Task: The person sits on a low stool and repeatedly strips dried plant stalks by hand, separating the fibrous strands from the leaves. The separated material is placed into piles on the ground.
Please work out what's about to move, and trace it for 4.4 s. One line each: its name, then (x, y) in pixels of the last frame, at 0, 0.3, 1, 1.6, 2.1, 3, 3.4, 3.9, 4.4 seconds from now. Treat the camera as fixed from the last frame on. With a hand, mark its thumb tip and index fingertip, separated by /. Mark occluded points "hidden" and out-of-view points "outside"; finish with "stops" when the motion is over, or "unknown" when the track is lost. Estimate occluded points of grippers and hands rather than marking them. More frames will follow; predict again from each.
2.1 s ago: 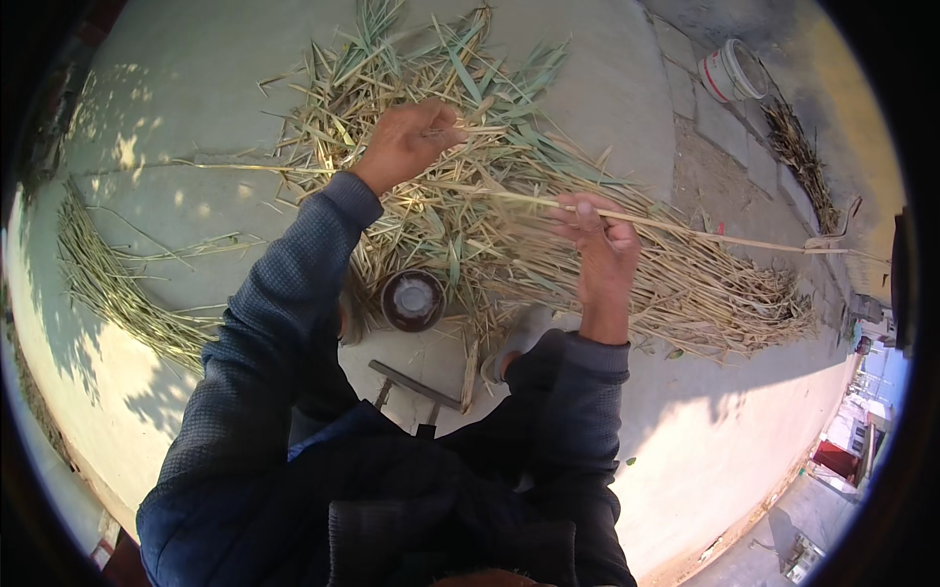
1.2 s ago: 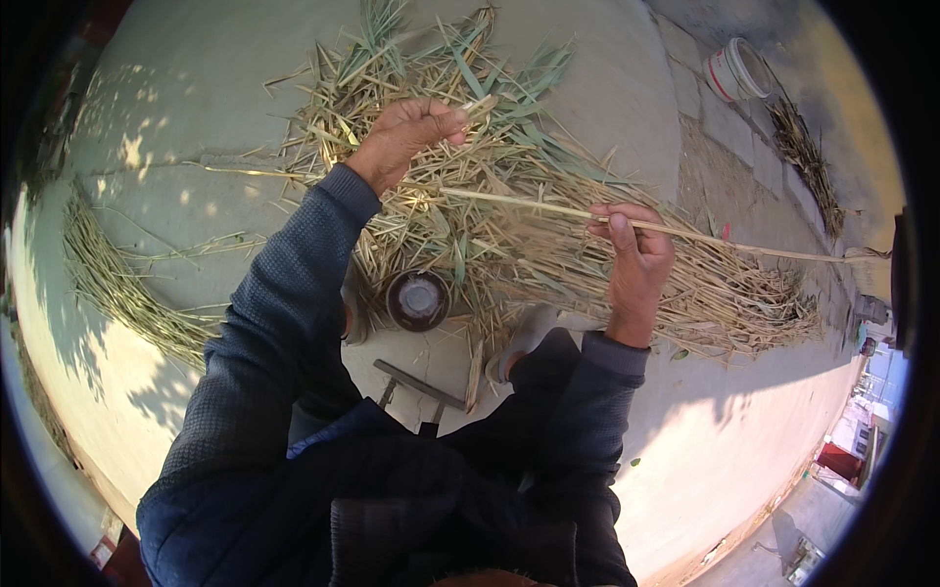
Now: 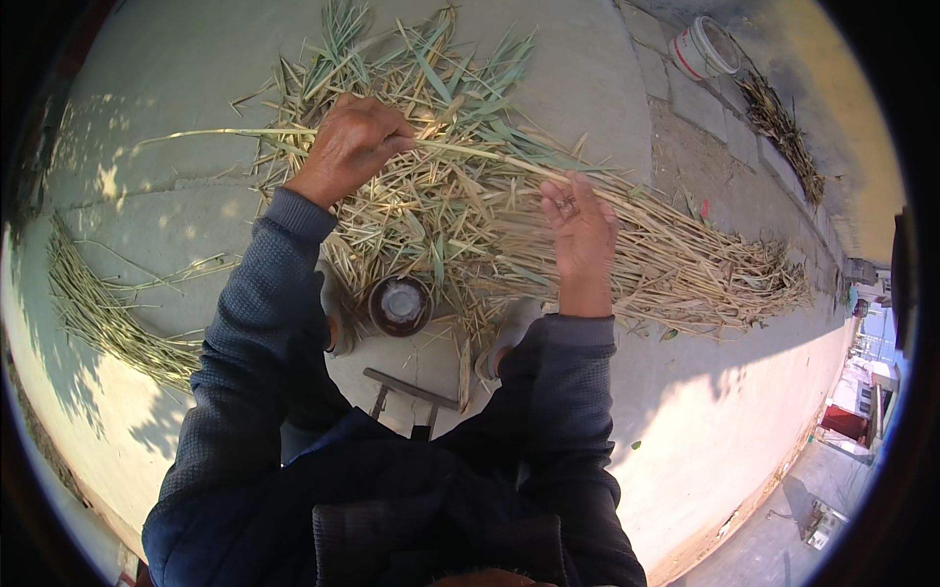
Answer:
long thin reed stalk: (463, 150) (461, 148) (458, 169) (467, 164) (461, 157) (468, 181) (478, 180) (475, 178) (474, 188)
left hand: (411, 147)/(404, 136) (422, 155)/(415, 134) (421, 102)/(417, 109) (450, 158)/(442, 149) (359, 84)/(349, 79) (421, 146)/(408, 134) (462, 190)/(454, 182) (454, 190)/(445, 185) (434, 203)/(421, 195)
right hand: (581, 178)/(569, 178) (589, 181)/(574, 178) (548, 180)/(537, 177) (547, 178)/(538, 177) (578, 180)/(571, 179) (553, 179)/(551, 174) (535, 174)/(533, 166) (537, 168)/(537, 167) (593, 167)/(581, 182)

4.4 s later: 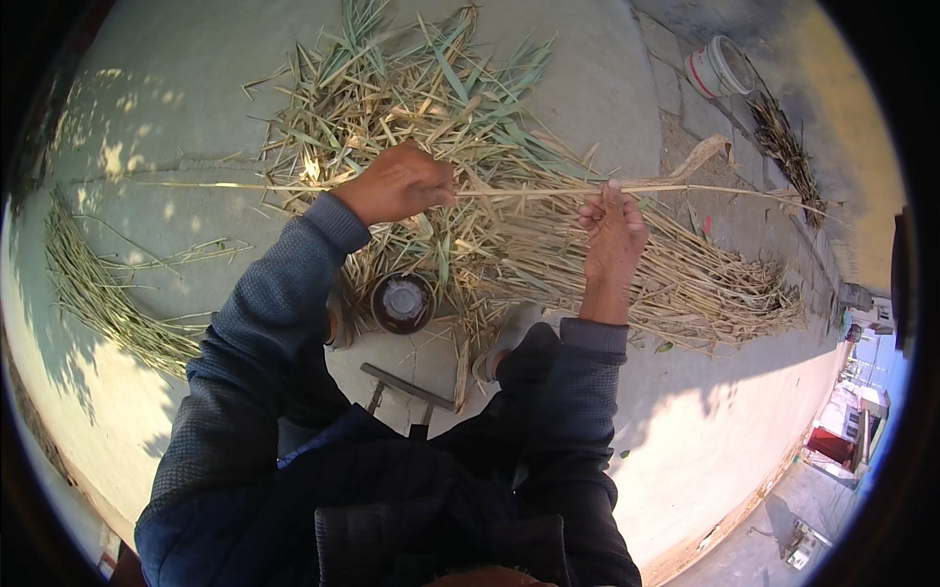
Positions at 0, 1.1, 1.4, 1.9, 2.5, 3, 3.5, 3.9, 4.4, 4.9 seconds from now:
long thin reed stalk: (492, 192) (496, 202) (497, 194) (495, 196) (493, 187) (484, 185) (475, 173) (469, 173) (486, 172) (454, 125)
left hand: (451, 204)/(438, 195) (444, 125)/(429, 124) (471, 199)/(455, 188) (465, 167)/(463, 171) (475, 199)/(466, 178) (450, 143)/(439, 136) (484, 177)/(477, 164) (458, 146)/(440, 121) (472, 155)/(463, 145) (417, 131)/(405, 109)
right hand: (611, 181)/(598, 195) (575, 194)/(561, 192) (581, 187)/(568, 186) (541, 190)/(539, 185) (570, 184)/(558, 192) (571, 184)/(559, 197) (567, 184)/(553, 193) (573, 186)/(559, 192) (576, 185)/(560, 191) (606, 193)/(595, 193)

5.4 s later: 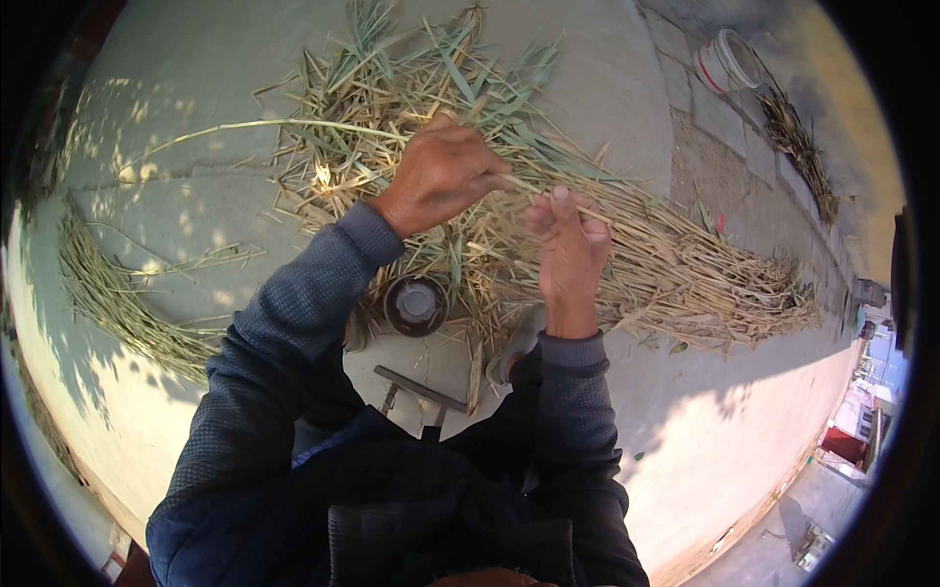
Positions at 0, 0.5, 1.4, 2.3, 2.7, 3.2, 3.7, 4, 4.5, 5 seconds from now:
long thin reed stalk: (441, 148) (480, 185) (461, 196) (493, 176) (481, 186) (483, 191) (483, 166) (491, 171) (497, 189) (496, 195)
left hand: (498, 186)/(500, 171) (504, 200)/(494, 194) (507, 204)/(497, 193) (477, 184)/(469, 177) (508, 186)/(495, 179) (511, 192)/(498, 185) (486, 173)/(474, 164) (482, 175)/(469, 167) (493, 191)/(480, 184) (488, 199)/(478, 191)
right hand: (563, 191)/(559, 192) (558, 199)/(558, 199) (575, 191)/(570, 185) (656, 199)/(645, 211) (656, 202)/(645, 213) (579, 189)/(574, 179) (642, 197)/(630, 210) (667, 209)/(656, 209) (614, 187)/(608, 198) (567, 197)/(575, 192)

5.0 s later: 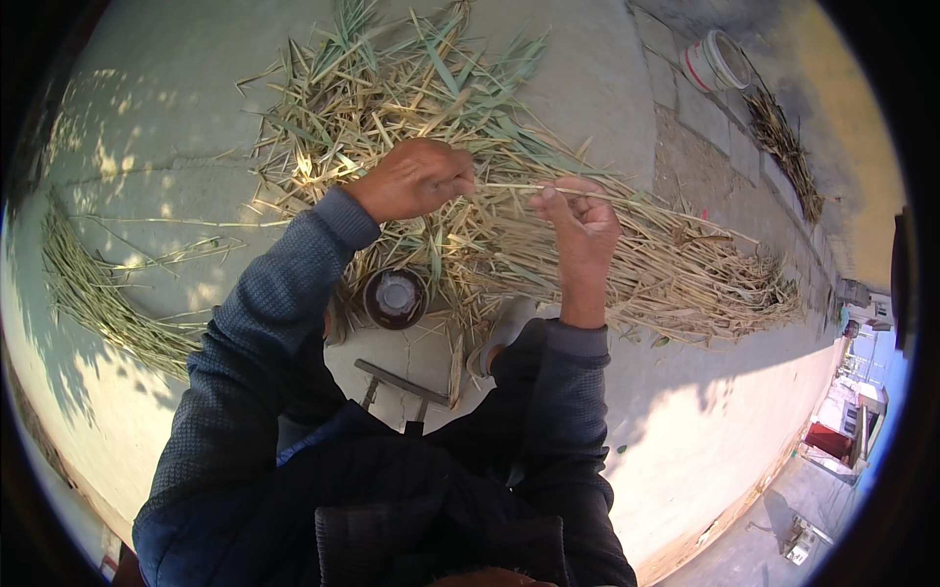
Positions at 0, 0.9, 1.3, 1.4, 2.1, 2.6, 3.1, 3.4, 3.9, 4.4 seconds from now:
long thin reed stalk: (477, 185) (335, 220) (218, 253) (199, 254) (72, 245) (110, 315) hidden hidden hidden hidden
left hand: (470, 190)/(460, 182) (394, 209)/(381, 200) (388, 199)/(377, 190) (379, 198)/(369, 192) (225, 198)/(221, 195) (186, 327)/(181, 319) (405, 270)/(402, 248) (385, 296)/(389, 273) (393, 313)/(403, 287) (384, 298)/(390, 275)
right hand: (549, 188)/(558, 184) (468, 215)/(475, 183) (448, 173)/(449, 168) (464, 167)/(464, 165) (500, 182)/(494, 176) (474, 221)/(472, 218) (492, 280)/(501, 277) (514, 296)/(521, 297) (537, 302)/(536, 308) (595, 268)/(589, 267)

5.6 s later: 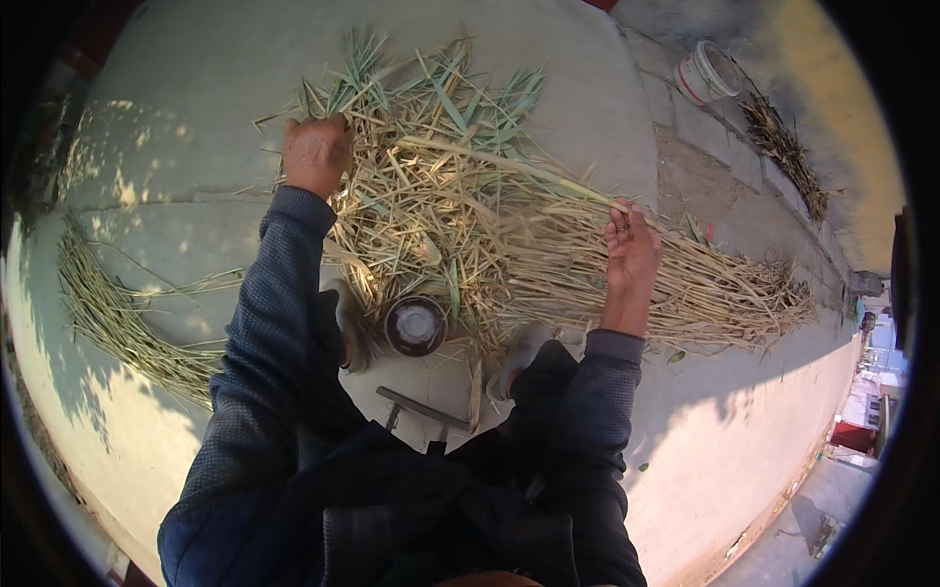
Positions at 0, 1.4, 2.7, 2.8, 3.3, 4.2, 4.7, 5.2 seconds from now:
long reed stalk with dry sheaths: (573, 186) (553, 197) (579, 172) (577, 169) (564, 192) (572, 196) (547, 205) (529, 205)
left hand: (351, 135)/(339, 134) (487, 204)/(470, 193) (464, 179)/(445, 170) (462, 180)/(443, 170) (475, 202)/(450, 196) (465, 202)/(435, 210) (484, 218)/(473, 198) (483, 208)/(474, 202)
right hand: (635, 210)/(632, 206) (569, 197)/(559, 195) (574, 219)/(574, 220) (575, 216)/(578, 215) (564, 198)/(554, 202) (574, 213)/(570, 201) (554, 210)/(549, 198) (557, 206)/(554, 195)

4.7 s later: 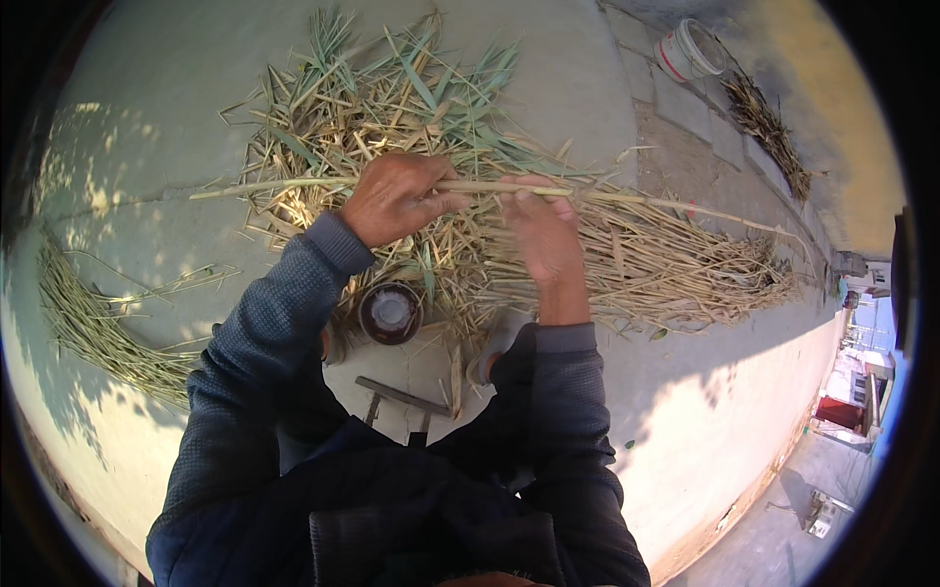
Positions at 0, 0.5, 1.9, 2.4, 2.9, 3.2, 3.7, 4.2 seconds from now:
long reed stalk with dry sheaths: (521, 188) (502, 188) (526, 163) (514, 140) (523, 172) (527, 176) (531, 178) (536, 181)
left hand: (454, 204)/(441, 183) (453, 194)/(443, 187) (434, 183)/(420, 179) (416, 174)/(399, 172) (455, 187)/(439, 172) (453, 188)/(432, 184) (444, 185)/(417, 196) (424, 180)/(396, 192)
right hand: (529, 193)/(524, 180) (533, 188)/(529, 176) (522, 177)/(520, 174) (542, 156)/(537, 140) (518, 176)/(509, 165) (528, 181)/(521, 168) (565, 185)/(559, 173) (605, 194)/(598, 186)

